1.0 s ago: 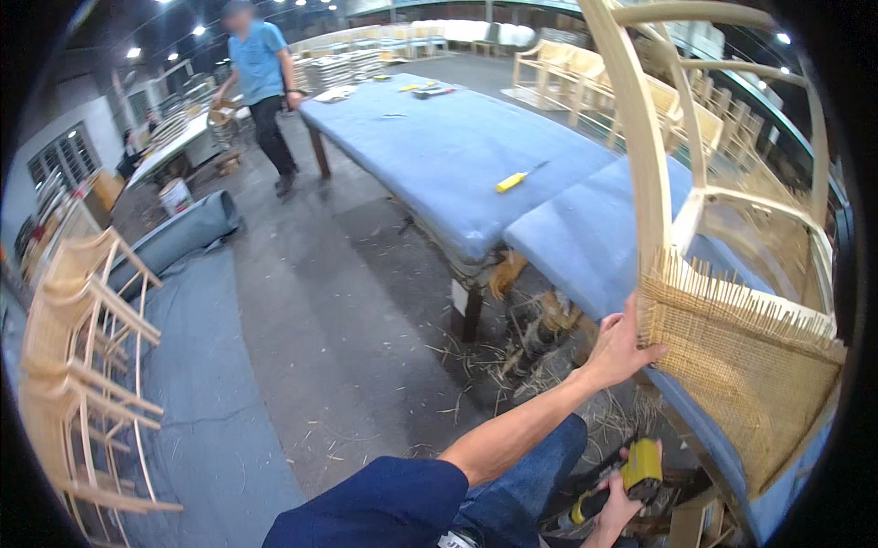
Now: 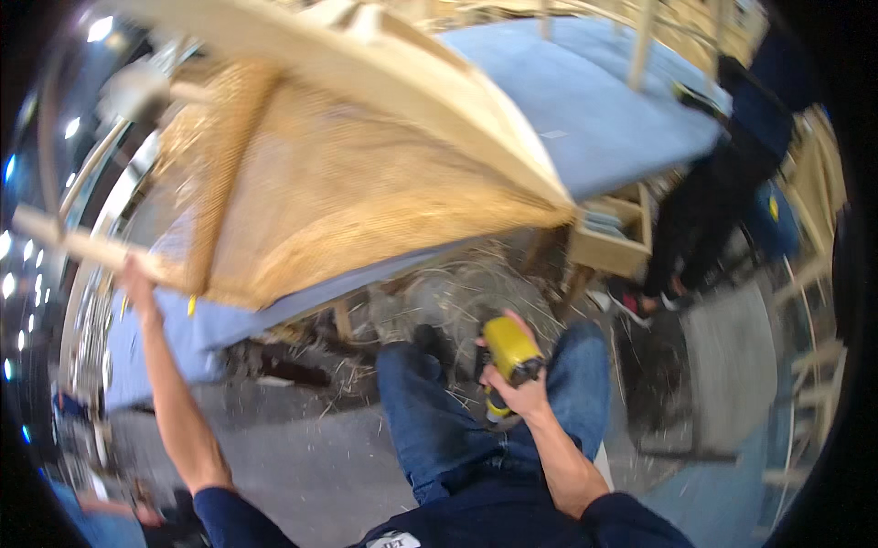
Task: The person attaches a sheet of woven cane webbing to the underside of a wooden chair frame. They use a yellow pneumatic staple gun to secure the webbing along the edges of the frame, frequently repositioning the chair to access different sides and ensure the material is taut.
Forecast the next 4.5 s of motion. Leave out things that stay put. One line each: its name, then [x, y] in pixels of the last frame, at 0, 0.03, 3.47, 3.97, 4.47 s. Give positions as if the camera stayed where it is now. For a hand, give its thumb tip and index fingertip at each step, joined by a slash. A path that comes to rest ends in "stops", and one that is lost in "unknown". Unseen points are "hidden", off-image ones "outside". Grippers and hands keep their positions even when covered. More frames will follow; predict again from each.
wooden chair with cane webbing: [322, 151] [354, 139] hidden hidden [377, 128]
yellow pneumatic staple gun: [508, 356] [520, 352] [562, 267] [559, 270] [573, 273]
right hand: [497, 371]/[520, 317] [503, 368]/[527, 313] [540, 286]/[571, 216] [534, 292]/[566, 218] [547, 297]/[574, 222]

